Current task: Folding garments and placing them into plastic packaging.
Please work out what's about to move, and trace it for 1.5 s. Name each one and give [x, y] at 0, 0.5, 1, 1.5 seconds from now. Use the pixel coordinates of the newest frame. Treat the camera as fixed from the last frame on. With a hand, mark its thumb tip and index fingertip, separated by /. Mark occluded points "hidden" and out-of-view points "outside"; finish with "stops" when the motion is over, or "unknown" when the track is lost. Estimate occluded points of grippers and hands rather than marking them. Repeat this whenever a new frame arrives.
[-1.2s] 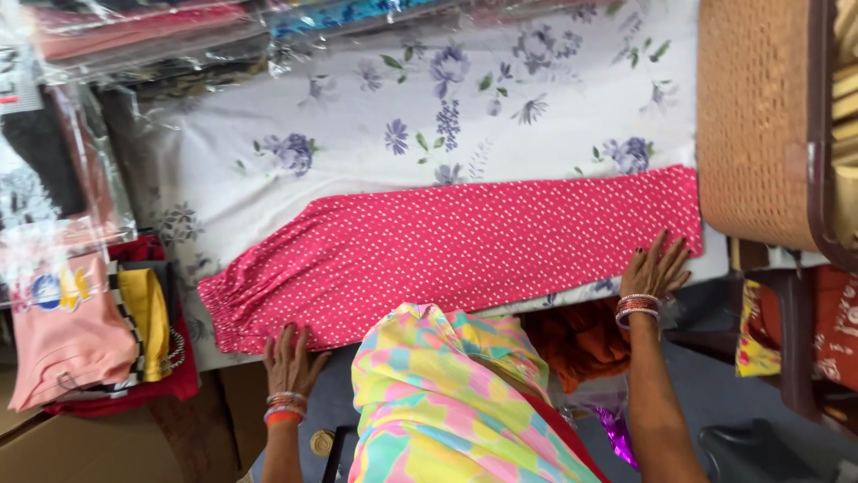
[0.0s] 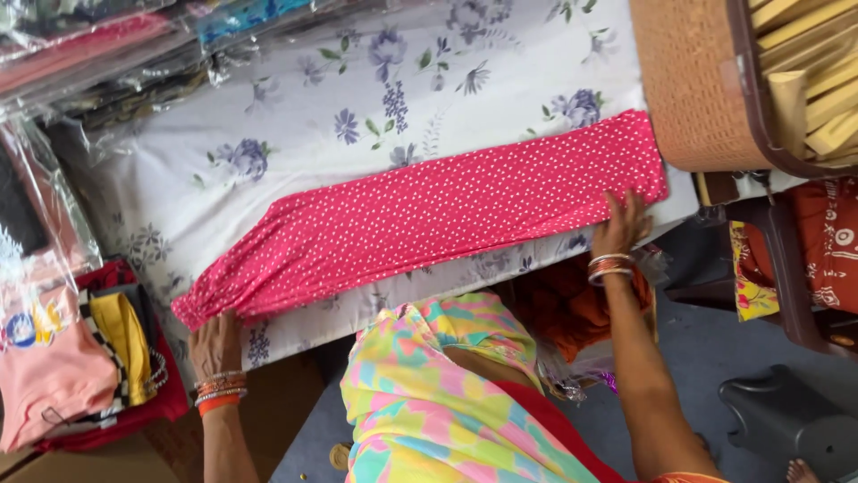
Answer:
pink polka-dot pants: [429, 215] [425, 229] [412, 312] [409, 237]
left hand: [234, 318]/[229, 310] [220, 339]/[223, 322] [158, 386]/[156, 363] [179, 269]/[182, 263]
right hand: [595, 222]/[600, 192] [639, 184]/[641, 166] [665, 178]/[671, 177] [622, 131]/[632, 126]

